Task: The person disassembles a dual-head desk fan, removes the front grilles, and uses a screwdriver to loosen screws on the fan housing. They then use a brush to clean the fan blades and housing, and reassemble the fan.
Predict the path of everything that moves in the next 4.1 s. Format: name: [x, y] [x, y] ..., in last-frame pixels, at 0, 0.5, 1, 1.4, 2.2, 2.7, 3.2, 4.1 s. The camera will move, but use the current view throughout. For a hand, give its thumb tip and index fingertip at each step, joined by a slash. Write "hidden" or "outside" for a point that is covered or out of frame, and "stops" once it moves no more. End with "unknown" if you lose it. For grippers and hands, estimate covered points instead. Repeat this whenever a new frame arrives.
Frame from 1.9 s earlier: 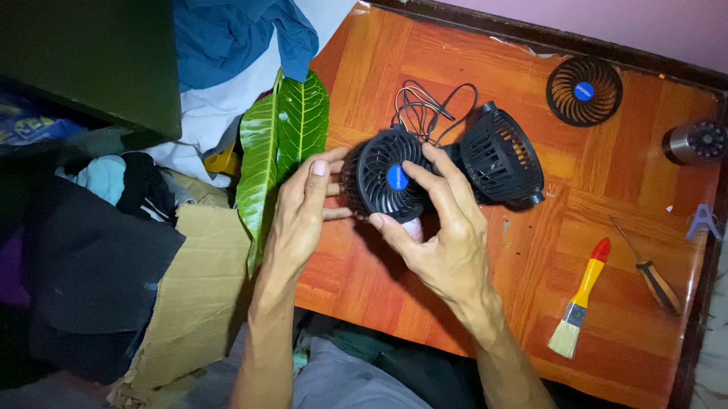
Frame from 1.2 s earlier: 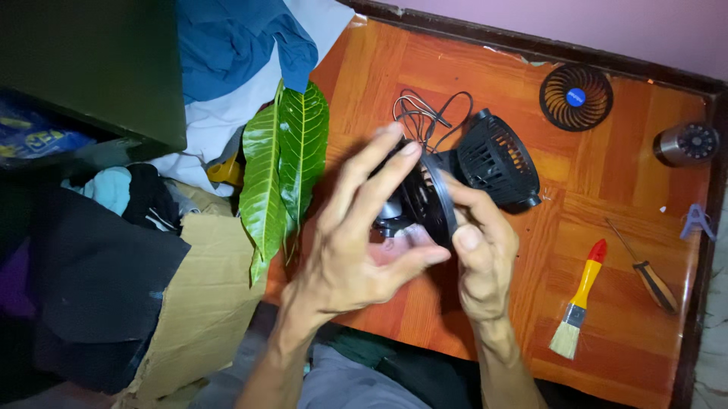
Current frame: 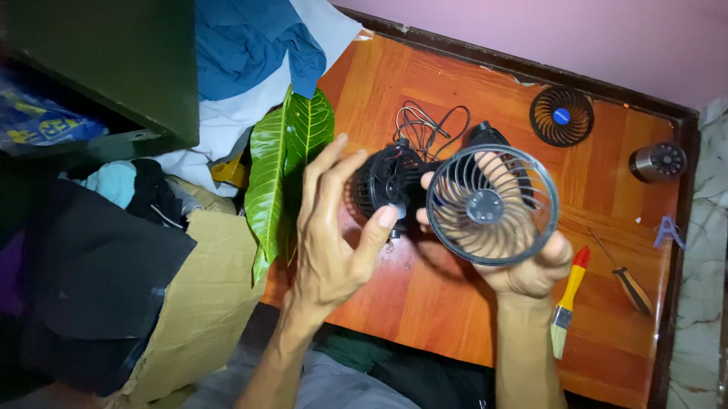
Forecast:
black dual-head desk fan: [438, 182] [443, 186] [443, 182] [437, 182] [436, 180] [448, 184] [451, 187] [457, 202]
round black fan grille with blue logo: [489, 206] [424, 190] [406, 195] [402, 195] [403, 193] [404, 194] [404, 198] [401, 236]
left hand: [391, 212]/[358, 151] [396, 229]/[366, 155] [372, 219]/[368, 156] [369, 217]/[366, 157] [368, 215]/[366, 156] [391, 187]/[370, 151] [389, 191]/[376, 163] [413, 232]/[402, 191]
right hand: [558, 240]/[471, 158] [411, 236]/[442, 169] [389, 239]/[419, 172] [384, 237]/[405, 179] [384, 235]/[402, 184] [389, 235]/[422, 175] [387, 243]/[429, 164] [410, 239]/[438, 190]

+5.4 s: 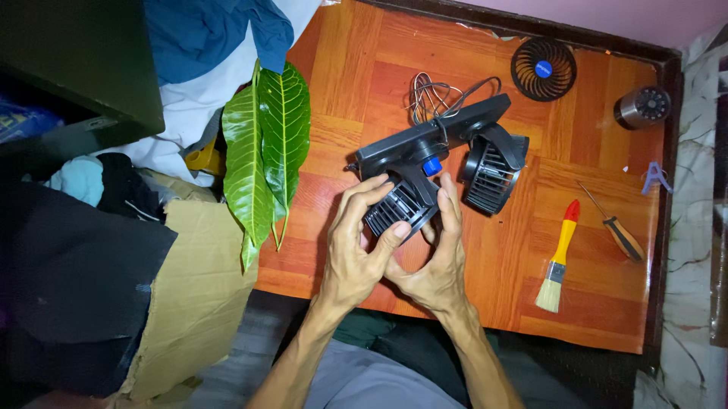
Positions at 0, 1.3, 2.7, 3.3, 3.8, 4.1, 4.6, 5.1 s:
black dual-head desk fan: [438, 161] [440, 168] [425, 245] [462, 253] [470, 258] [475, 250] [465, 198] [468, 198]
round black fan grille with blue logo: [406, 231] [412, 225] [414, 185] [451, 181] [437, 191] [429, 182] [384, 187] [393, 200]
orange and black screwdriver: [611, 223] [611, 223] [611, 223] [611, 223] [611, 223] [605, 223] [596, 225] [534, 248]
left hand: [406, 225]/[388, 186] [416, 225]/[392, 179] [429, 161]/[392, 114] [397, 216]/[414, 143] [412, 256]/[436, 192] [425, 240]/[420, 181] [410, 217]/[381, 178] [420, 227]/[389, 186]
right hand: [377, 254]/[442, 190] [469, 216]/[480, 185] [433, 200]/[442, 145] [466, 184]/[425, 172] [445, 184]/[408, 192] [512, 111]/[490, 89] [599, 230]/[623, 204] [535, 260]/[545, 245]

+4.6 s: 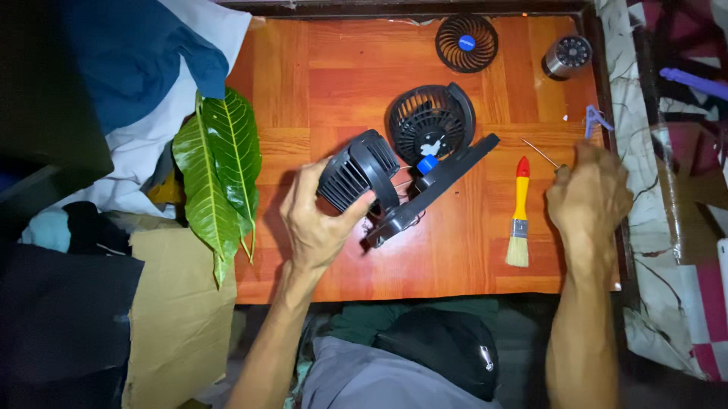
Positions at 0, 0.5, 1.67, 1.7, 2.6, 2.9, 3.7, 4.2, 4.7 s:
round black fan grille with blue logo: [338, 170] [352, 182] [358, 195] [359, 195] [362, 195] stops
orange and black screwdriver: [560, 169] [489, 200] [423, 247] [423, 246] [416, 248] stops
left hand: [370, 194]/[333, 162] [385, 202]/[344, 169] [392, 217]/[365, 163] [393, 217]/[365, 164] [391, 218]/[365, 166] stops
right hand: [563, 174]/[579, 144] [492, 208]/[500, 192] [427, 252]/[438, 234] [426, 252]/[437, 233] [419, 253]/[429, 236] [420, 252]/[430, 238] [417, 253]/[427, 239] [421, 253]/[430, 239] [420, 258]/[447, 251]

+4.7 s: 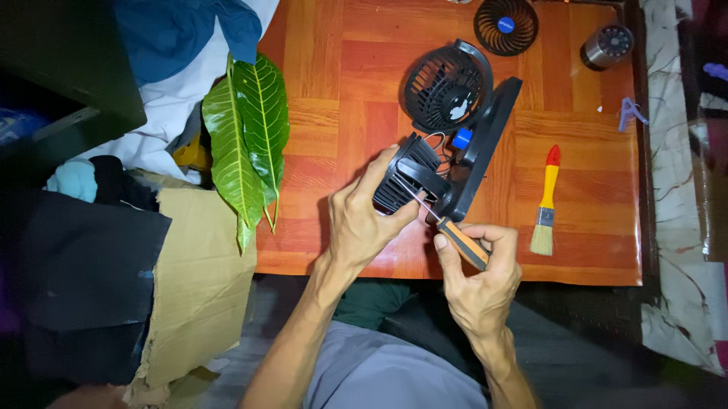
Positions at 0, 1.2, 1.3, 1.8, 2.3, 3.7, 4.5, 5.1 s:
round black fan grille with blue logo: [389, 173] [392, 178] [392, 178] [392, 181] [395, 182] [398, 185] [399, 189] [392, 189]
orange and black screwdriver: [445, 224] [452, 223] [455, 222] [456, 220] [461, 221] [462, 225] [465, 224] [471, 218]
left hand: [416, 197]/[392, 144] [419, 200]/[393, 147] [420, 202]/[393, 149] [427, 208]/[397, 144] [420, 204]/[398, 142] [426, 205]/[398, 144] [425, 214]/[404, 148] [398, 202]/[413, 149]
right hand: [441, 235]/[468, 230] [463, 247]/[470, 232] [466, 239]/[477, 231] [466, 239]/[489, 221] [473, 236]/[492, 222] [488, 225]/[480, 241] [479, 240]/[488, 221] [485, 235]/[496, 218]

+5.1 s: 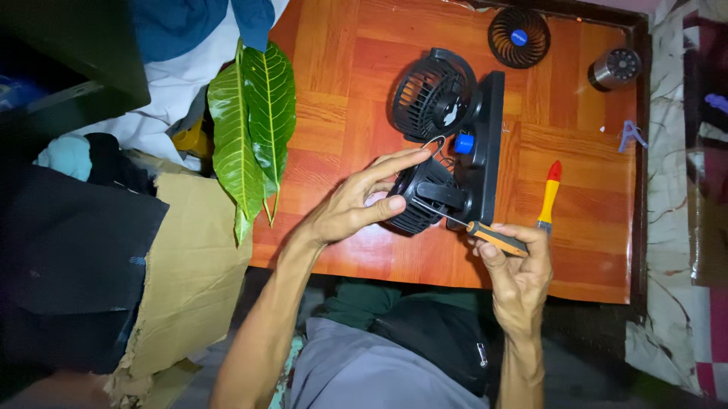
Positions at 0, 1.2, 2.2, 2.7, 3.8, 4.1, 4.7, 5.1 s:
round black fan grille with blue logo: [398, 193] [409, 202] [415, 202] [413, 202] stops
orange and black screwdriver: [473, 227] [480, 240] [482, 236] [475, 240] [471, 236] [476, 237] [522, 230] [509, 207]
left hand: [404, 207]/[421, 154] [418, 230]/[432, 167] [440, 226]/[418, 161] [436, 227]/[414, 163] [437, 222]/[414, 160] [436, 223]/[414, 160] [441, 232]/[403, 155] [441, 241]/[437, 147]
right hand: [486, 245]/[498, 229] [512, 243]/[502, 256] [500, 253]/[514, 243] [498, 252]/[501, 251] [494, 238]/[493, 251] [494, 249]/[502, 240] [551, 242]/[526, 236] [469, 222]/[495, 206]

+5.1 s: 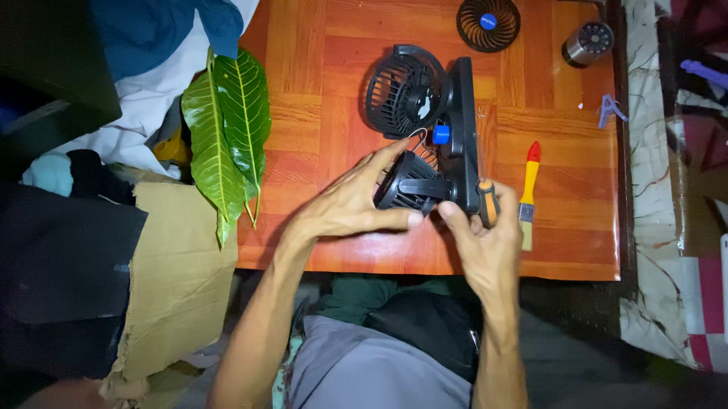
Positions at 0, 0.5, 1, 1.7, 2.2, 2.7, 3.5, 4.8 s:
black dual-head desk fan: [428, 135] [436, 134] [436, 138] [411, 111] [365, 64] [358, 38] stops
round black fan grille with blue logo: [386, 184] [392, 188] [406, 205] [407, 180] hidden hidden hidden hidden
orange and black screwdriver: [486, 187] [493, 192] [508, 191] [448, 186] [430, 123] [356, 50] [334, 39] [343, 40]
left hand: [418, 226]/[409, 134] [433, 224]/[380, 138] [413, 213]/[404, 155] [369, 166]/[384, 124] [311, 106]/[321, 55] [341, 90]/[320, 71] [361, 70]/[329, 50] [356, 70]/[322, 47]
right hand: [447, 205]/[473, 189] [442, 203]/[469, 197] [460, 199]/[487, 191] [425, 197]/[425, 189] [405, 149]/[423, 121] [367, 69]/[383, 29] [358, 54]/[338, 27] [361, 46]/[350, 26]

